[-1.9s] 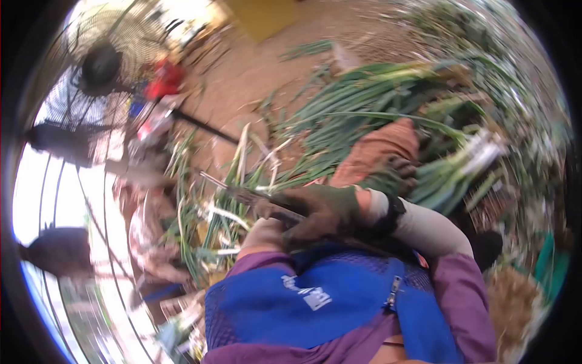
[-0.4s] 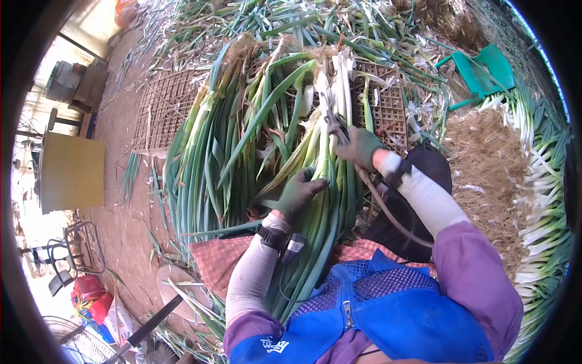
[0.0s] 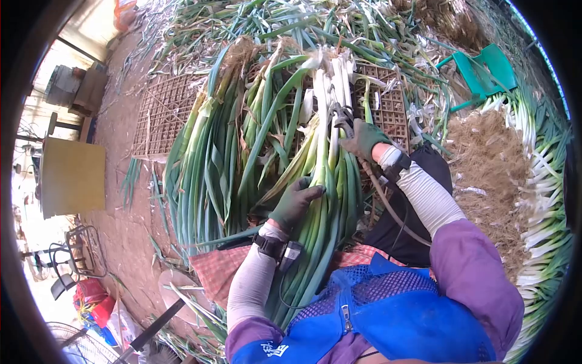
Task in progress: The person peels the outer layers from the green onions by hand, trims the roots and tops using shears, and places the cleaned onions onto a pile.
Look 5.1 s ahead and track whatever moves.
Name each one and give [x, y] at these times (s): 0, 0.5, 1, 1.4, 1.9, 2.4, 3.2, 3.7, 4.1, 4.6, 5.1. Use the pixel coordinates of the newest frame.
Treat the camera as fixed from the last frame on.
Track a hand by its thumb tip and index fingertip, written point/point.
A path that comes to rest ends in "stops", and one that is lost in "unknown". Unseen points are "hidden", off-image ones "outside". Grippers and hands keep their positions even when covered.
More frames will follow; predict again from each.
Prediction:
metal air gun with hose: [344, 119] [335, 133] [332, 134] [335, 132] [323, 163] [323, 138] [309, 132] [329, 136] [326, 133] [335, 130] [309, 163]
bunch of peeled green onions: [329, 173] [317, 165] stops
single green onion: [257, 111] [257, 111] [256, 108] [275, 114] [290, 128] [295, 130] [275, 130] [282, 123] stops
single green onion: hidden hidden hidden hidden hidden hidden hidden [223, 132] [226, 130] [293, 133] [264, 131]
left hand: [320, 188]/[322, 184] [294, 167]/[291, 165] [262, 139]/[247, 125] [281, 146]/[268, 141] [287, 146]/[283, 146] [291, 148]/[288, 151] [266, 148]/[277, 151] [258, 139]/[252, 138] [230, 145]/[224, 145] [294, 147]/[280, 143] [275, 150]/[269, 150]
right hand: [343, 142]/[357, 132] [341, 156]/[354, 146] [337, 157]/[351, 145] [339, 154]/[353, 144] [335, 190]/[344, 175] [330, 161]/[341, 152] [318, 153]/[329, 142] [333, 159]/[349, 147] [329, 156]/[345, 145] [337, 152]/[351, 140] [322, 192]/[326, 174]

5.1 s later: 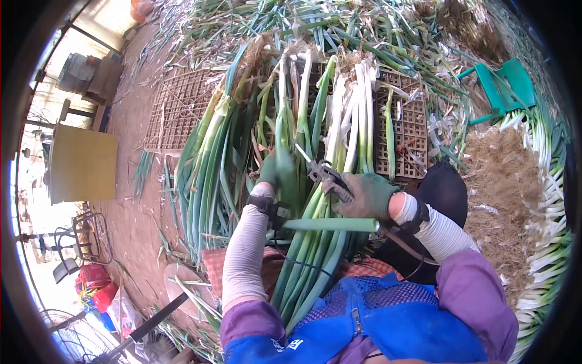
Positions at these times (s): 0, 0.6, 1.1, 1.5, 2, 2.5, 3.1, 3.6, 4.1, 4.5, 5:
metal air gun with hose: [327, 176] [336, 171] [315, 117] [315, 114] [327, 163] [308, 126] [338, 139] [346, 149] [345, 144] [319, 158] [290, 123]
single green onion: [283, 136] [295, 136] [299, 137] [301, 138] [292, 140] [302, 137] [309, 127] stops
thin green onion: [264, 109] [264, 109] [264, 109] [264, 109] [264, 109] [264, 109] [264, 109] [258, 120] [295, 125] [291, 133] [284, 123]
left hand: [292, 156]/[286, 155] [309, 172]/[313, 166] [310, 177]/[312, 174] [310, 178]/[312, 174] [310, 179]/[315, 175] [314, 183]/[312, 168] [268, 157]/[257, 149] [267, 155]/[253, 149] [317, 168]/[311, 165] [319, 179]/[314, 179] [324, 187]/[317, 191]
right hand: [339, 207]/[345, 188] [339, 193]/[351, 174] [322, 138]/[333, 127] [324, 136]/[332, 125] [336, 190]/[342, 168] [317, 146]/[309, 136] [344, 165]/[359, 151] [346, 173]/[363, 158] [349, 171]/[362, 156] [329, 184]/[341, 167] [297, 142]/[308, 135]

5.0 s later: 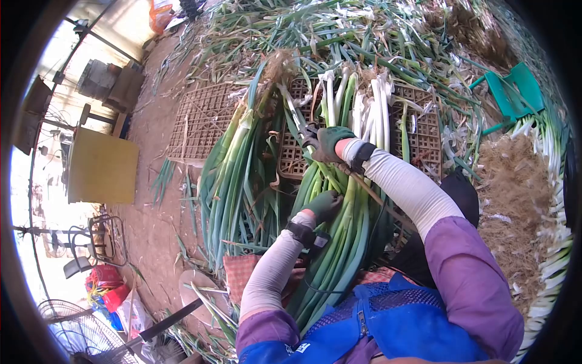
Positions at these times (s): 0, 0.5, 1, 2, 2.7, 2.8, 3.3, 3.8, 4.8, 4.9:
metal air gun with hose: [311, 136] [350, 135] [358, 146] [377, 145] [396, 207] [394, 206] [401, 216] [377, 187] [404, 190] [396, 199]
thin green onion: [305, 136] [336, 136] [336, 136] hidden hidden hidden hidden hidden hidden hidden
handful of thick green onions: [259, 155] [259, 155] [260, 149] [255, 148] [363, 165] [356, 160] [357, 162] [350, 160] [365, 155] [364, 155]
left hand: [343, 198]/[336, 202] [318, 188]/[316, 184] [288, 190]/[274, 188] [246, 184]/[230, 181] [351, 200]/[323, 174] [352, 186]/[327, 152] [346, 179]/[340, 175] [345, 169]/[338, 162] [365, 181]/[358, 170] [368, 178]/[354, 166]
right hand: [318, 155]/[328, 148] [356, 153]/[366, 141] [360, 167]/[373, 155] [383, 178]/[392, 156] [393, 235]/[402, 218] [391, 234]/[399, 215] [402, 247]/[405, 226] [379, 216]/[391, 198] [400, 221]/[411, 205] [397, 227]/[407, 210]

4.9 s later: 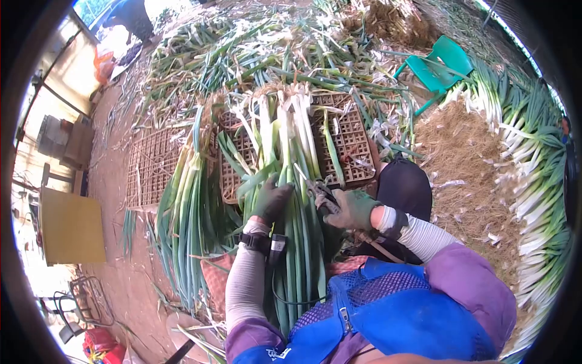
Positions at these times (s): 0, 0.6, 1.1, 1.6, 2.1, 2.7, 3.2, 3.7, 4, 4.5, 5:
metal air gun with hose: [322, 194] [300, 134] [327, 160] [329, 185] [322, 205] [303, 148] [314, 153] [328, 164] [340, 148] [349, 160] [349, 160]
handful of thick green onions: [280, 164] [276, 169] [281, 171] [284, 171] [286, 173] [288, 175] [295, 176] [296, 172] [293, 162] [291, 174] [303, 201]
left hand: [292, 183]/[281, 177] [291, 186]/[289, 184] [295, 192]/[288, 191] [280, 186]/[270, 189] [287, 189]/[278, 190] [295, 190]/[287, 192] [304, 197]/[300, 198] [282, 190]/[279, 174] [287, 192]/[282, 181] [282, 204]/[280, 192] [325, 251]/[311, 204]
right hand: [328, 217]/[337, 201] [302, 152]/[316, 144] [324, 176]/[337, 165] [331, 205]/[339, 188] [330, 230]/[339, 214] [305, 165]/[319, 157] [319, 171]/[330, 163] [323, 182]/[338, 170] [331, 165]/[343, 144] [291, 172]/[288, 176] [315, 202]/[292, 177]

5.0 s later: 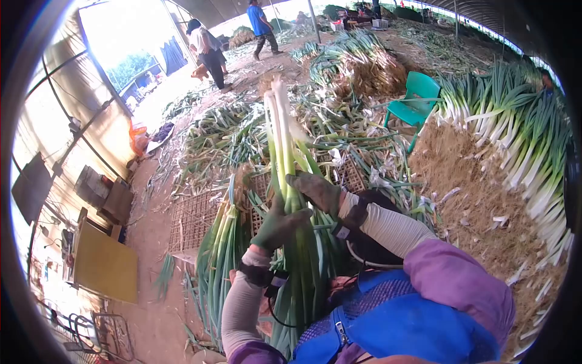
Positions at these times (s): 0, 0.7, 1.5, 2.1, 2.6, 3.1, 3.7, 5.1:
bunch of peeled green onions: hidden [314, 225] [306, 233] [314, 210] [314, 210] [314, 210] [314, 210] [307, 220]
handful of thick green onions: [289, 187] [238, 230] [229, 244] [251, 225] [274, 243] [267, 244] [220, 278] [87, 238]
small limp green onion: hidden hidden hidden [280, 170] [292, 169] [291, 186] [416, 136] hidden
left hand: [304, 212]/[296, 192] [251, 221]/[248, 219] [229, 240]/[230, 237] [248, 215]/[238, 198] [286, 241]/[283, 232] [278, 246]/[280, 245] [229, 273]/[225, 268] [69, 210]/[75, 193]
right hand: [295, 185]/[284, 177] [283, 195]/[270, 199] [290, 225]/[297, 225] [253, 228]/[251, 217] [309, 122]/[301, 111] [284, 182]/[281, 175] [402, 111]/[405, 104] [296, 231]/[293, 226]

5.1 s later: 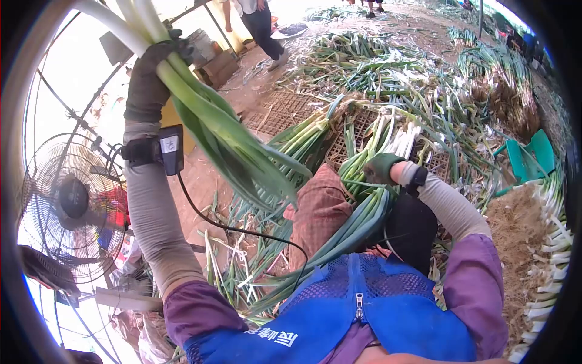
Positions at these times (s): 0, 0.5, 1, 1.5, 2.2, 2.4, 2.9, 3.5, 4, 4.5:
bunch of peeled green onions: [380, 173] [387, 180] [387, 180] [387, 180] [387, 180] [387, 180] [387, 180] [396, 175] [381, 174] [381, 184]
handful of thick green onions: [173, 73] [187, 64] [209, 68] [407, 172] [431, 102] [439, 90] hidden hidden hidden hidden
left hand: [167, 45]/[180, 35] [182, 42]/[198, 29] [226, 52]/[229, 48] [366, 100]/[364, 88] [283, 206]/[275, 187] [322, 189]/[333, 188] [509, 80]/[513, 78] [401, 181]/[399, 182] [381, 198]/[377, 198] [387, 198]/[386, 201]
right hand: [365, 173]/[366, 168] [274, 142]/[270, 138] [358, 162]/[339, 131] [424, 161]/[420, 152] [453, 96]/[444, 80] [457, 89]/[457, 81] unknown

